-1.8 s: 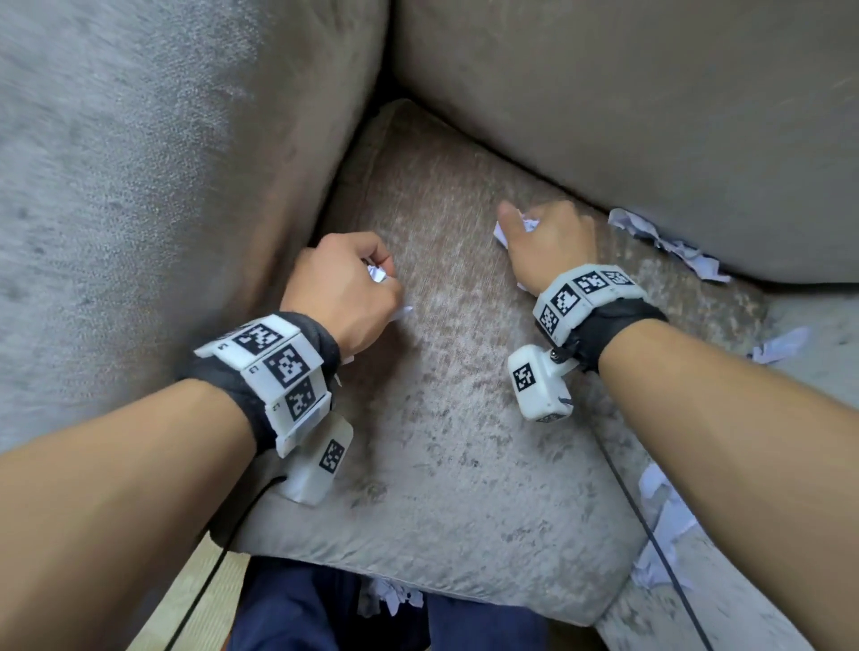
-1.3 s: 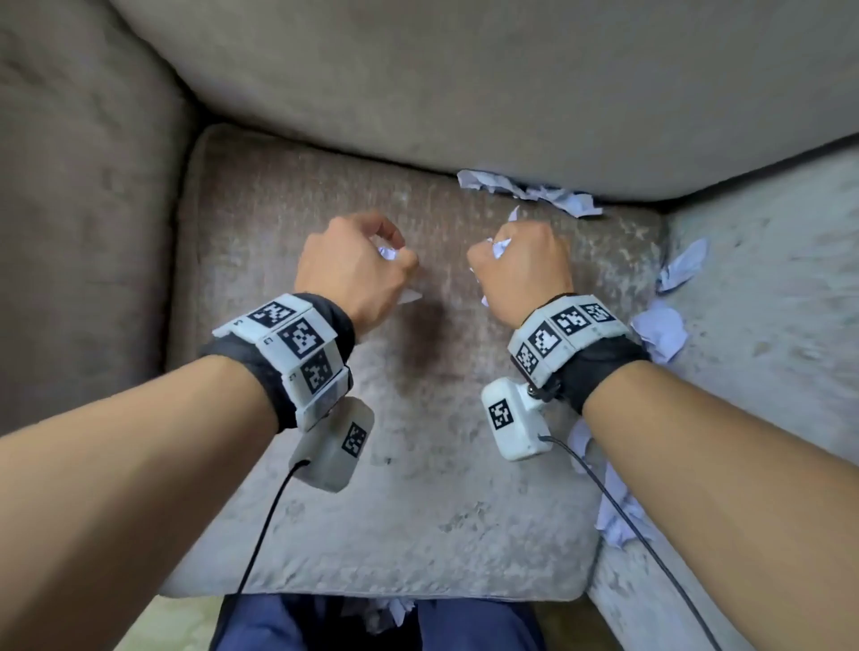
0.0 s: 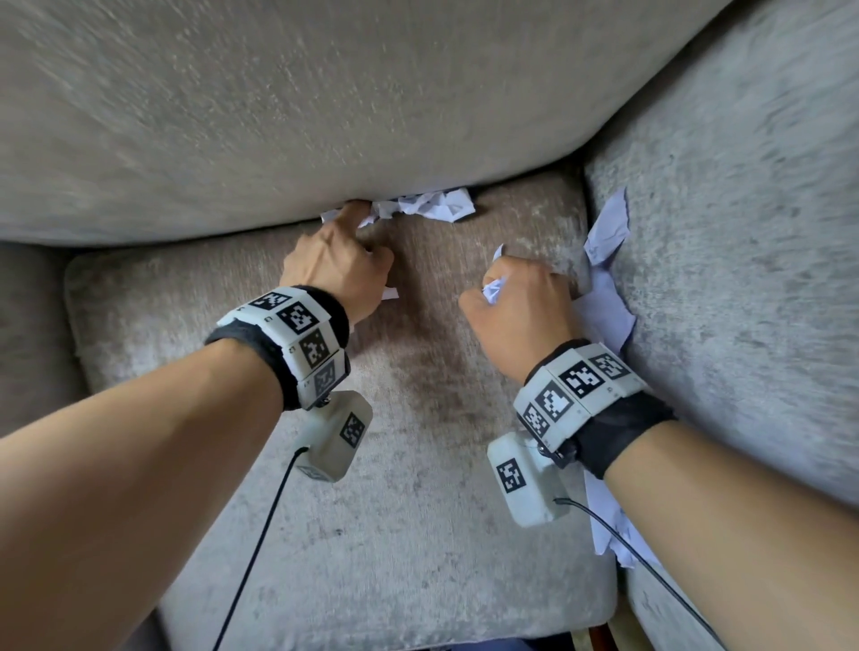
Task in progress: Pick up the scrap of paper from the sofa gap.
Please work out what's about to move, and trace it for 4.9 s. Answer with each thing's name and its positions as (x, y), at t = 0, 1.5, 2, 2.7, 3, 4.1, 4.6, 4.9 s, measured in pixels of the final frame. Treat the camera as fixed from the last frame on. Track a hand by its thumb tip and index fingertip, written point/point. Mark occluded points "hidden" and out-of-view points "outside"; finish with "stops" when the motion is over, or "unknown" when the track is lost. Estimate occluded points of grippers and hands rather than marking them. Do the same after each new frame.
crumpled white paper wad: (388, 293) (289, 378) (286, 385) (482, 438) (550, 467) (524, 495) (395, 626) outside
small crumpled white paper scrap: (494, 287) hidden (406, 243) (571, 367) (649, 439) (641, 506) (476, 616) outside
creased white paper scrap: (440, 205) (418, 207) (418, 231) hidden hidden hidden hidden hidden
curved paper strip: (539, 460) (539, 460) (539, 460) (539, 460) (566, 439) (550, 448) (437, 573) outside
left hand: (379, 242)/(376, 210) (293, 386)/(295, 361) (291, 387)/(292, 372) (493, 437)/(479, 432) (558, 465)/(537, 463) (531, 489)/(515, 526) (409, 619)/outside outside
right hand: (476, 287)/(502, 308) (410, 238)/(414, 210) (379, 236)/(412, 268) (557, 361)/(583, 410) (631, 433)/(641, 459) (624, 491)/(666, 543) (462, 631)/(451, 580) outside

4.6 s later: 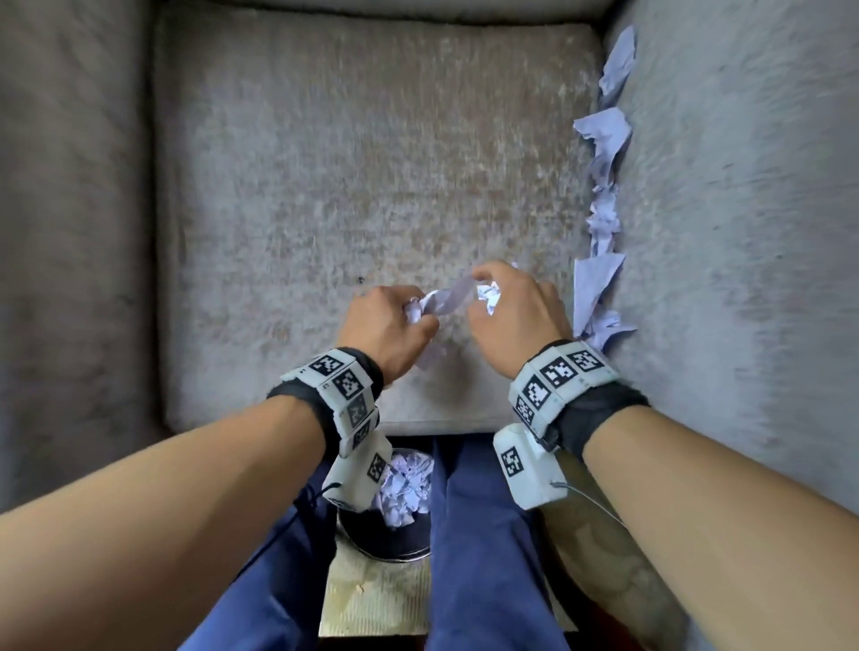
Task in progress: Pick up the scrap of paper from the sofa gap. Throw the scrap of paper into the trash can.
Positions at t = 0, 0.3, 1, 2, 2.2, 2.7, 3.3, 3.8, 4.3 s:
crumpled white paper wad: (416, 309) (380, 411) hidden hidden hidden hidden hidden hidden hidden
small crumpled white paper scrap: (489, 295) (442, 416) (406, 488) hidden hidden hidden hidden hidden hidden
curved paper strip: (450, 297) (405, 398) (388, 467) hidden hidden hidden hidden hidden hidden
triangular paper scrap: (592, 283) (592, 283) (592, 283) (592, 283) (592, 283) (592, 283) (603, 268) (586, 286) hidden
left hand: (426, 314)/(412, 332) (399, 411)/(373, 434) (386, 496)/(381, 508) (398, 469)/(400, 461) (412, 454)/(415, 451) (467, 360)/(466, 355) (605, 288)/(579, 262) (581, 277)/(576, 275) (510, 255)/(519, 271)
right hand: (477, 299)/(470, 272) (431, 421)/(439, 413) (401, 491)/(413, 480) (422, 495)/(409, 472) (432, 468)/(428, 445) (525, 341)/(521, 334) (646, 310)/(630, 291) (610, 341)/(619, 305) (593, 351)/(590, 318)

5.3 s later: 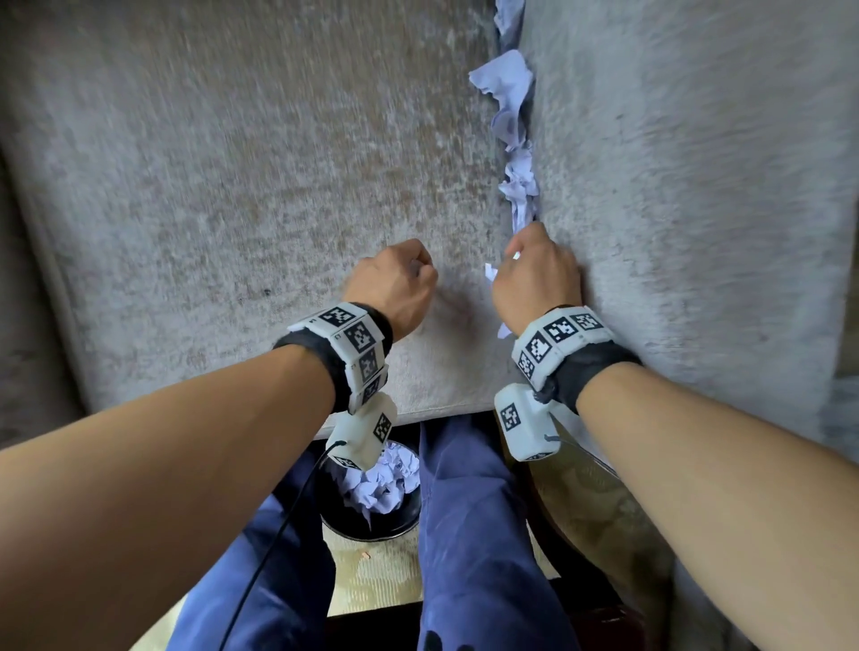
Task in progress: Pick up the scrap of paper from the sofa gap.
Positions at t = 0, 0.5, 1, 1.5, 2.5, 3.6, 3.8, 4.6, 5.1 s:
crumpled paper scrap: (519, 201) (519, 201) (525, 221) (511, 211) (386, 223) (403, 187) (389, 181) (380, 151) hidden
small folded paper scrap: (519, 168) (519, 168) (519, 168) (519, 168) (519, 168) (519, 168) (519, 168) (519, 168) (415, 124)
small wrinkled paper scrap: (507, 128) (507, 128) (507, 128) (507, 128) (510, 151) (513, 164) (475, 186) (479, 172) (481, 266)
left hand: (419, 261)/(429, 274) (503, 242)/(500, 227) (523, 225)/(526, 210) (519, 229)/(492, 227) (378, 233)/(367, 234) (393, 187)/(419, 163) (390, 191)/(412, 200) (376, 165)/(390, 148) (420, 124)/(418, 79)
right hand: (508, 256)/(514, 247) (519, 276)/(518, 282) (532, 299)/(528, 273) (523, 289)/(518, 263) (512, 193)/(525, 156) (505, 195)/(502, 213) (482, 215)/(478, 204) (465, 149)/(474, 210) (509, 197)/(512, 199)

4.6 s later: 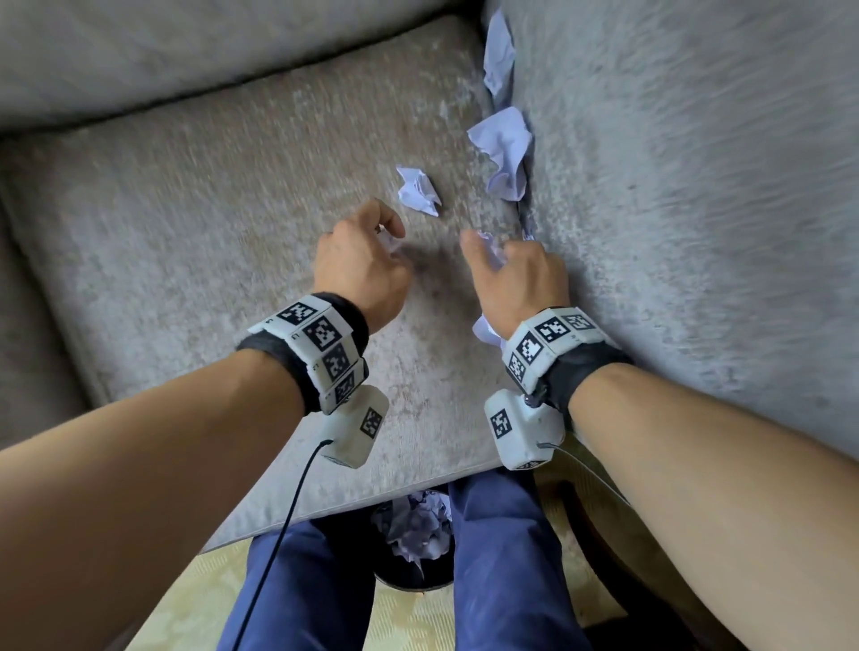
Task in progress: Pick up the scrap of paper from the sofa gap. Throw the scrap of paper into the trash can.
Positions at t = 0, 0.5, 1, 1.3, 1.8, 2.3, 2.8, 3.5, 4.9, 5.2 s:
small wrinkled paper scrap: (491, 250) (505, 334) hidden hidden hidden hidden hidden hidden hidden hidden
tiny crumpled paper scrap: hidden hidden hidden (636, 364) (636, 364) (599, 366) (578, 360) (561, 366) stops
left hand: (387, 255)/(399, 236) (426, 206)/(417, 161) (435, 245)/(433, 245) (438, 287)/(443, 277) (459, 315)/(470, 306) (498, 368)/(510, 363) (500, 370)/(512, 364) (402, 433)/(406, 432) (418, 527)/(410, 511) (419, 518)/(416, 508)
right hand: (474, 227)/(490, 281) (524, 259)/(526, 257) (528, 285)/(534, 273) (510, 325)/(508, 318) (532, 359)/(545, 333) (572, 379)/(568, 355) (571, 385)/(568, 372) (442, 455)/(451, 470) (436, 547)/(432, 522) (447, 540)/(437, 519)

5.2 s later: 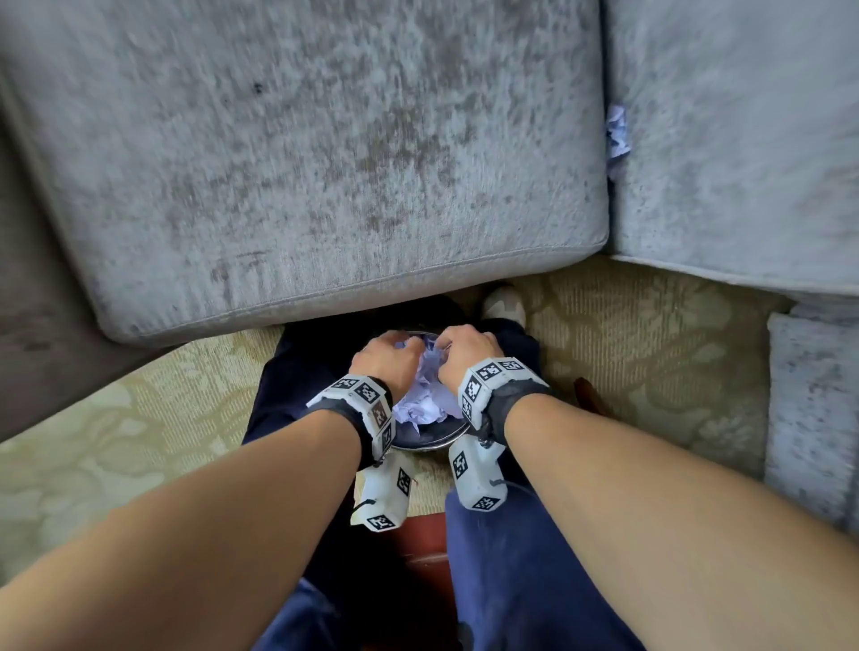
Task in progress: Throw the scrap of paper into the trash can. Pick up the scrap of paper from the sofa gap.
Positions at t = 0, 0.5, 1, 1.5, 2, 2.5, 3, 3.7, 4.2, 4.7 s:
left hand: (414, 338)/(412, 336) (497, 199)/(501, 201) (414, 70)/(420, 67) (447, 44)/(449, 53) outside outside outside outside outside outside
right hand: (446, 367)/(436, 349) (541, 265)/(527, 260) (543, 85)/(550, 90) (580, 139)/(614, 80) (596, 111)/(571, 150) outside outside outside outside outside

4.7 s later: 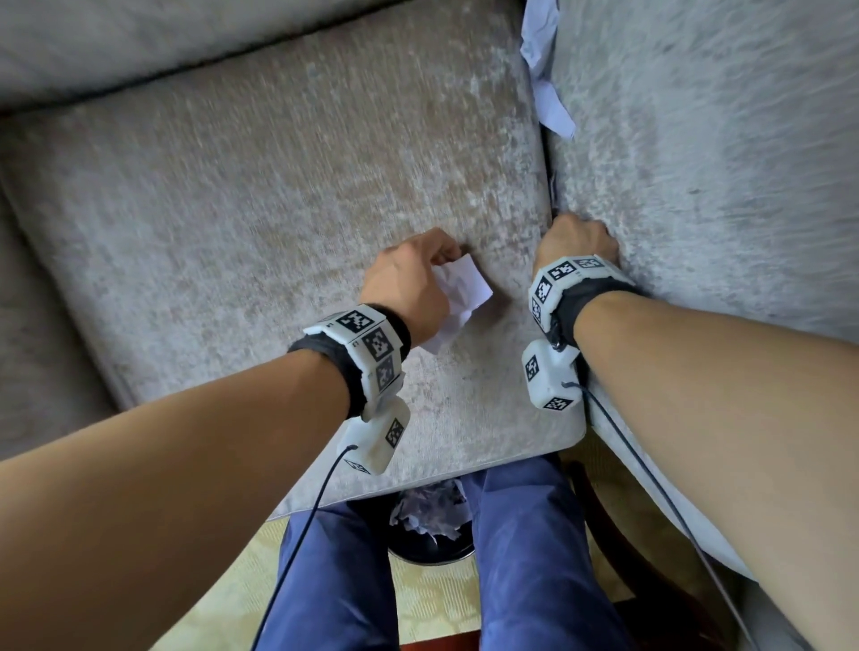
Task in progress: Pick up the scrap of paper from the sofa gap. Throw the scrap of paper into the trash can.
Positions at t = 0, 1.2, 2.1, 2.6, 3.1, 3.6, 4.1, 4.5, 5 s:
wide paper scrap: (459, 291) (498, 165) (493, 166) (380, 265) (366, 417) (435, 561) (430, 525) (430, 518) hidden
long paper strip: (542, 60) (542, 60) (526, 96) (412, 219) (398, 381) (451, 533) (433, 502) (430, 501) hidden
tiny white paper scrap: (553, 196) (541, 201) (538, 205) (493, 254) (474, 384) (482, 520) hidden hidden hidden
left hand: (428, 276)/(456, 252) (520, 74)/(501, 10) (493, 89)/(484, 102) (359, 206)/(378, 186) (354, 378)/(355, 385) (433, 525)/(428, 535) (426, 541)/(421, 511) (419, 528)/(412, 495) (432, 525)/(416, 496)
right hand: (568, 237)/(566, 232) (558, 208)/(548, 196) (540, 210)/(536, 199) (491, 271)/(491, 272) (462, 413)/(467, 413) (487, 543)/(493, 550) (449, 538)/(451, 514) (450, 526)/(452, 495) (447, 530)/(443, 504)

